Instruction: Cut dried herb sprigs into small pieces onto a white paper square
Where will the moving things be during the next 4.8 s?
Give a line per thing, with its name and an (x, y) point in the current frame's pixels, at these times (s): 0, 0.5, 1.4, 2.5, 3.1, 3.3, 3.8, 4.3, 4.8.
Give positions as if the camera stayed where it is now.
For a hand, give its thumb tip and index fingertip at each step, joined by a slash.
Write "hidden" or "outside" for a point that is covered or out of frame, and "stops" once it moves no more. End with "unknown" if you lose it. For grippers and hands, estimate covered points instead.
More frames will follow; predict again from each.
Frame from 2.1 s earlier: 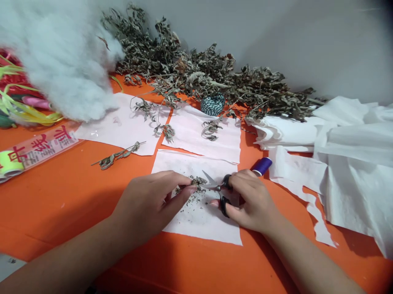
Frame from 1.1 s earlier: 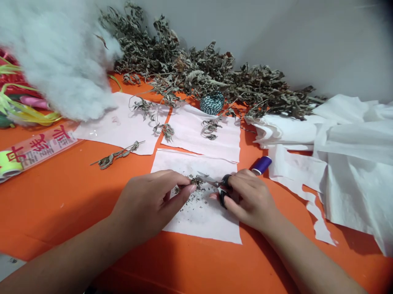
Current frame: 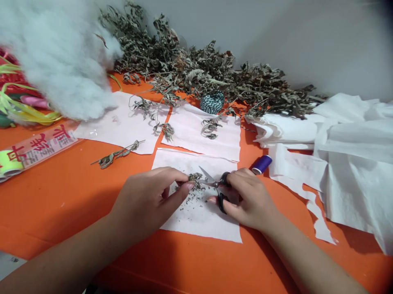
right hand: (215, 194)/(232, 198) (218, 191)/(230, 197) (215, 192)/(232, 197) (213, 193)/(232, 196) (219, 190)/(232, 197) (214, 193)/(232, 197) (223, 186)/(229, 194) (216, 192)/(232, 198) (214, 194)/(231, 198)

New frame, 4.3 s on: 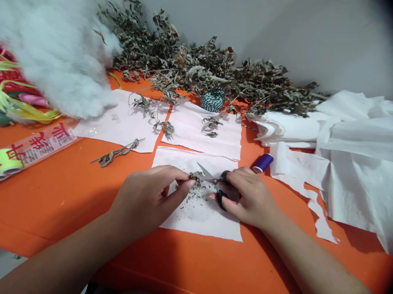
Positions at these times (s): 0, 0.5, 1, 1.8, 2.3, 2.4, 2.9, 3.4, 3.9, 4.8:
left hand: (188, 182)/(185, 186) (188, 181)/(184, 184) (187, 181)/(183, 184) (187, 181)/(183, 184) (188, 181)/(184, 184) (188, 181)/(185, 184) (188, 181)/(185, 184) (187, 182)/(190, 182) stops

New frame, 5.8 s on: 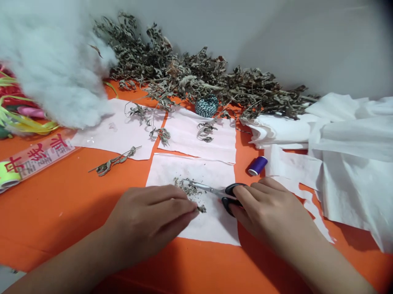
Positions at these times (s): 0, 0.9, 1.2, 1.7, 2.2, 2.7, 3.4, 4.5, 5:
small black-handled scissors: (219, 193) (230, 196) (234, 195) (237, 195) (221, 222) (214, 225) (221, 228) (240, 201) (232, 207)
small bunch of dried herb leaves: (201, 209) (204, 215) (204, 209) (199, 205) (203, 223) (205, 246) (202, 219) (201, 211) (212, 250)
left hand: (193, 211)/(196, 209) (194, 216)/(197, 216) (190, 209)/(197, 211) (187, 206)/(194, 207) (190, 224)/(190, 229) (195, 241)/(192, 245) (190, 216)/(186, 220) (185, 210)/(191, 213) (205, 256)/(207, 259)
right hand: (234, 194)/(242, 204) (250, 200)/(258, 211) (255, 201)/(259, 206) (234, 218)/(251, 227) (237, 248)/(217, 282) (241, 244)/(209, 276) (250, 245)/(222, 286) (243, 214)/(251, 208) (239, 215)/(245, 211)

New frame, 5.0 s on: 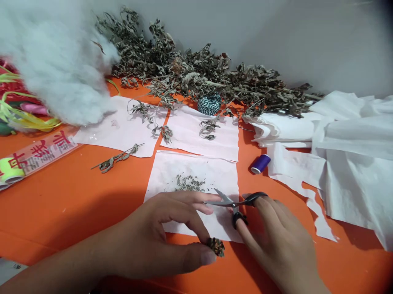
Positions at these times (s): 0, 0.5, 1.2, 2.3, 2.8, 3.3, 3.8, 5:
small black-handled scissors: (234, 205) (238, 199) (226, 208) (220, 226) (222, 223) (220, 220) (218, 224) (217, 224)
small bunch of dried herb leaves: (215, 247) (200, 198) (202, 192) (201, 229) (204, 224) hidden hidden hidden
left hand: (208, 252)/(210, 255) (199, 207)/(193, 211) (199, 196)/(198, 202) (194, 227)/(209, 229) (195, 226)/(213, 227) (199, 219)/(208, 220) (204, 236)/(208, 232) (208, 234)/(210, 228)
right hand: (241, 212)/(247, 209) (240, 209)/(245, 203) (229, 215)/(233, 201) (223, 228)/(231, 225) (226, 226)/(232, 223) (225, 224)/(232, 222) (218, 231)/(231, 232) (217, 232)/(229, 232)

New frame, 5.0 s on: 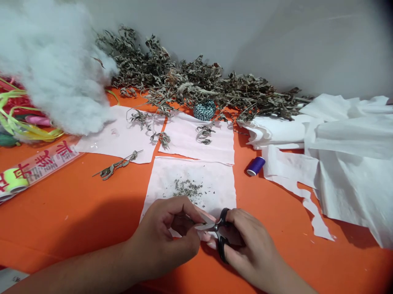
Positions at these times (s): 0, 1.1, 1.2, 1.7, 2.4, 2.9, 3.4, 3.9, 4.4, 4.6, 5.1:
small black-handled scissors: (216, 227) (216, 226) (216, 225) (217, 226) (218, 225) (217, 224) (217, 223) (219, 219) (218, 222) (217, 221) (220, 219)
left hand: (205, 236)/(206, 230) (202, 233)/(207, 224) (204, 233)/(207, 225) (206, 228)/(209, 223) (210, 227)/(207, 223) (212, 223)/(204, 221) (203, 220)/(208, 218) (201, 216)/(202, 216) stops
right hand: (216, 235)/(227, 234) (218, 235)/(229, 236) (222, 233)/(228, 235) (217, 235)/(227, 234) (218, 235)/(227, 234) (219, 236)/(228, 235) (223, 232)/(228, 233) (226, 229)/(229, 231) (218, 235)/(227, 232) (220, 233)/(227, 230) (221, 231)/(228, 230)

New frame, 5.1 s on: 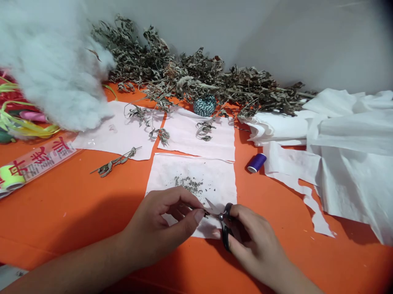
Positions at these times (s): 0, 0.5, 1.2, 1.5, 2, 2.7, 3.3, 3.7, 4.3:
left hand: (202, 212)/(201, 214) (202, 214)/(203, 214) (203, 217)/(204, 214) (201, 216)/(205, 215) (202, 210)/(207, 207) (201, 210)/(205, 211) stops
right hand: (221, 227)/(229, 227) (223, 228)/(228, 228) (216, 233)/(228, 230) (218, 229)/(227, 229) (224, 226)/(228, 227) (216, 231)/(224, 225) (219, 226)/(226, 226) (220, 227)/(226, 226) (223, 228)/(227, 227)

